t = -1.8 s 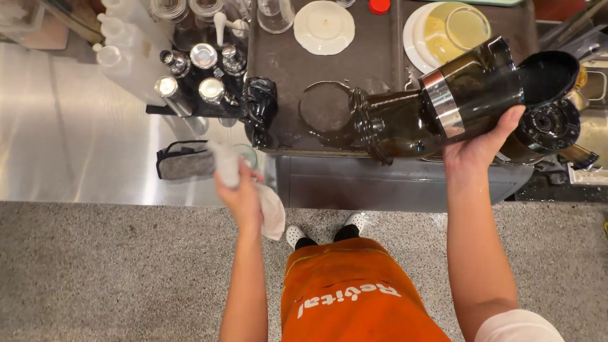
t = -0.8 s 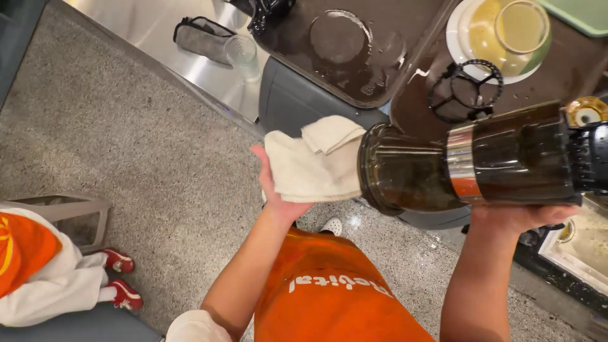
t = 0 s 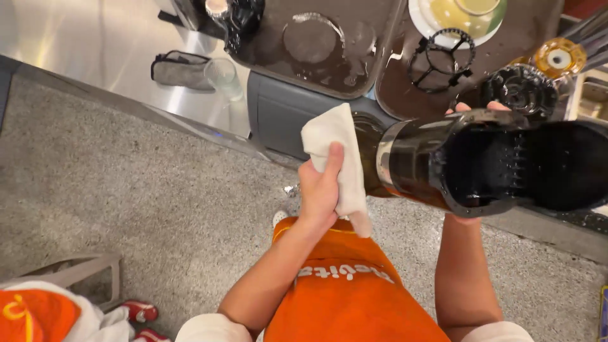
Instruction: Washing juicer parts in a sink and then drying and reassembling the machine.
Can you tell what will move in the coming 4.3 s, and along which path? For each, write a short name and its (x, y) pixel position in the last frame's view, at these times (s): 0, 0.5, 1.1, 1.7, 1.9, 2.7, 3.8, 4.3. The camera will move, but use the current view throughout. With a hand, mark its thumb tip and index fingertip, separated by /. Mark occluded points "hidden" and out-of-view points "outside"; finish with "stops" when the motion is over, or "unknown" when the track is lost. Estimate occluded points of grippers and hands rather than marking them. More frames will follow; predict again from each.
white cloth: (337, 161) (361, 236) (352, 200) (299, 154) (292, 165) (373, 151) (431, 200) (301, 200)
tall dark juicer hopper with silver band: (437, 161) (404, 165) (409, 159) (454, 164) (457, 159) (425, 197) (472, 227) (452, 212)
left hand: (339, 147)/(346, 143) (372, 214)/(351, 191) (345, 216)/(352, 206) (283, 133)/(299, 135) (298, 201)/(299, 172) (439, 223)/(414, 154) (413, 232)/(440, 176) (278, 209)/(292, 193)
right hand: (496, 180)/(480, 131) (494, 158)/(453, 126) (487, 139)/(430, 113) (531, 197)/(492, 134) (516, 188)/(526, 142) (463, 179)/(443, 139) (423, 199)/(460, 172) (404, 227)/(500, 181)

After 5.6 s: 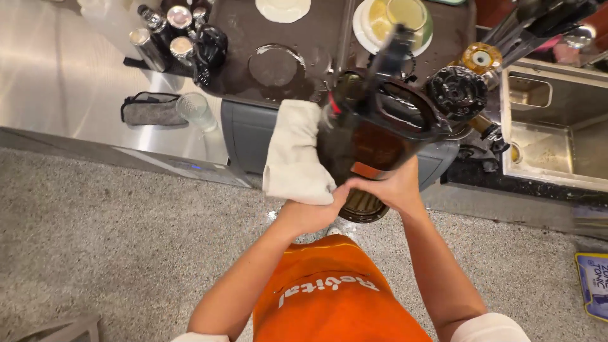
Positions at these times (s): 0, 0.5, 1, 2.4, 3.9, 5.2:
white cloth: (295, 155) (271, 135) (273, 207) (300, 163) (343, 209) (241, 194)
tall dark juicer hopper with silver band: (372, 138) (339, 166) (357, 155) (261, 45) stops
black ring-shaped wiper frame: (399, 66) (399, 66) (399, 66) (380, 68) (412, 221) (359, 72)
left hand: (350, 188)/(346, 171) (321, 156)/(320, 132) (296, 211)/(299, 208) (300, 169)/(306, 167) (326, 213)/(334, 207) (233, 188)/(239, 193)
right hand: (349, 189)/(362, 146) (334, 209)/(340, 147) (340, 176)/(358, 155) (371, 100)/(377, 90) (448, 227)/(430, 235) (337, 80)/(344, 78)

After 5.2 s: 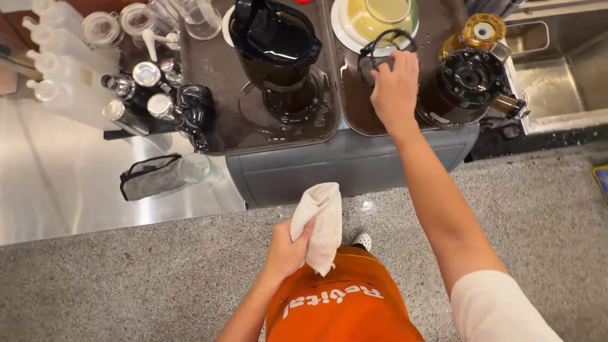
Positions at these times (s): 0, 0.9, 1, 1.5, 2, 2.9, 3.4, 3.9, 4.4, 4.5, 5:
white cloth: (319, 223) (362, 204) (364, 204) (400, 168) (419, 215) (462, 253) outside outside outside outside outside
black ring-shaped wiper frame: (388, 57) (353, 80) (353, 80) (353, 80) (353, 80) (353, 80) (353, 80) hidden hidden hidden hidden
smoky juicer bowl with spout: (464, 87) (419, 90) (417, 87) (437, 127) (391, 159) (452, 216) (569, 249) outside outside outside outside
left hand: (312, 221)/(314, 222) (336, 198)/(346, 194) (334, 197)/(344, 192) (376, 172)/(383, 163) (412, 238)/(422, 222) (455, 251)/(449, 239) (594, 274)/(588, 259) outside outside outside outside
right hand: (374, 73)/(382, 69) (399, 99)/(426, 61) (401, 99)/(426, 61) (467, 138)/(502, 108) (457, 167)/(423, 160) (489, 284)/(554, 224) outside outside outside outside outside

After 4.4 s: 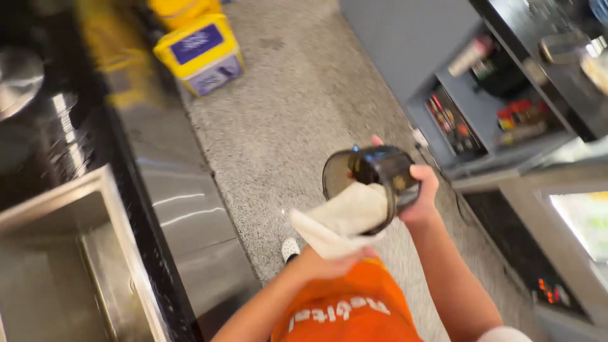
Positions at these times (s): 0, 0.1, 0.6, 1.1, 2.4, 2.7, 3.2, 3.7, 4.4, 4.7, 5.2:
white cloth: (337, 220) (313, 201) (303, 92) (327, 49) (387, 80) (405, 93) (414, 160) outside outside hidden hidden
smoky juicer bowl with spout: (371, 185) (366, 156) (339, 97) (358, 36) (472, 3) (532, 65) (451, 168) outside outside outside outside
left hand: (359, 242)/(365, 221) (341, 236)/(350, 217) (296, 109)/(310, 128) (330, 49)/(349, 62) (368, 107)/(382, 117) (401, 119)/(395, 132) (380, 166)/(393, 179) outside outside outside outside
right hand: (415, 166)/(371, 140) (420, 147)/(374, 124) (381, 112)/(361, 102) (394, 98)/(380, 95) (441, 108)/(468, 104) (490, 156)/(502, 157) (410, 229)/(423, 230) (560, 234)/(570, 246) outside outside outside

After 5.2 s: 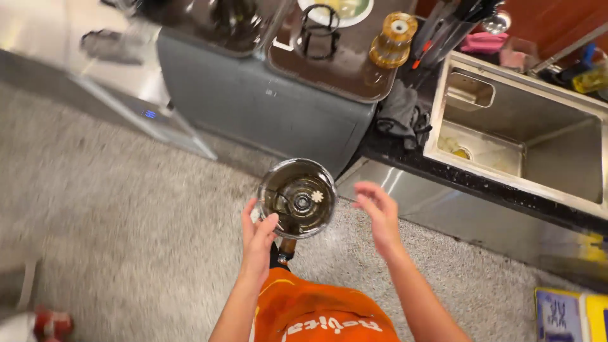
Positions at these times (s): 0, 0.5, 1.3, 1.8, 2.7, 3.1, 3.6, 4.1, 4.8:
black ring-shaped wiper frame: (318, 32) (318, 32) (318, 32) (318, 32) (318, 32) (318, 32) (318, 32) (318, 32) (324, 7)
smoky juicer bowl with spout: (297, 199) (314, 2) outside outside outside outside outside (388, 1) outside
amber juicer strainer: (393, 40) (393, 40) (420, 4) (371, 17) (378, 51) (373, 38) (375, 46) (377, 39) (376, 12)
left hand: (272, 216)/(260, 198) (307, 63)/(301, 69) (336, 11)/outside outside (382, 34)/outside (362, 26)/outside (360, 31)/(402, 18) (358, 32)/(401, 24) outside
right hand: (360, 196)/(356, 188) (378, 79)/(386, 68) outside outside (361, 47)/(413, 8) (361, 45)/(407, 7) (369, 55)/(405, 6) (370, 58)/(401, 10) (367, 47)/outside

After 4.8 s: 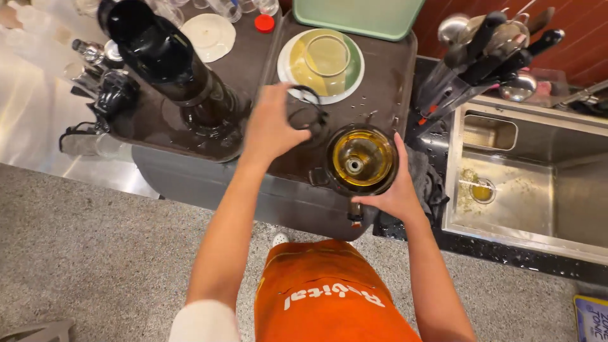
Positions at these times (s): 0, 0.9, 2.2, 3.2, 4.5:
black ring-shaped wiper frame: (304, 114) (425, 149) (455, 198) (439, 215) hidden
smoky juicer bowl with spout: (361, 160) (370, 168) (424, 231) stops
amber juicer strainer: (361, 158) (373, 161) (426, 175) (412, 203) (406, 164)
left hand: (307, 130)/(289, 84) (363, 183)/(343, 133) (431, 222)/(462, 140) (430, 245)/(475, 174) (415, 197)/(434, 134)
right hand: (354, 202)/(400, 135) (398, 183)/(463, 111) (418, 213)/(541, 174) (479, 169)/(431, 160) (489, 166)/(449, 149)

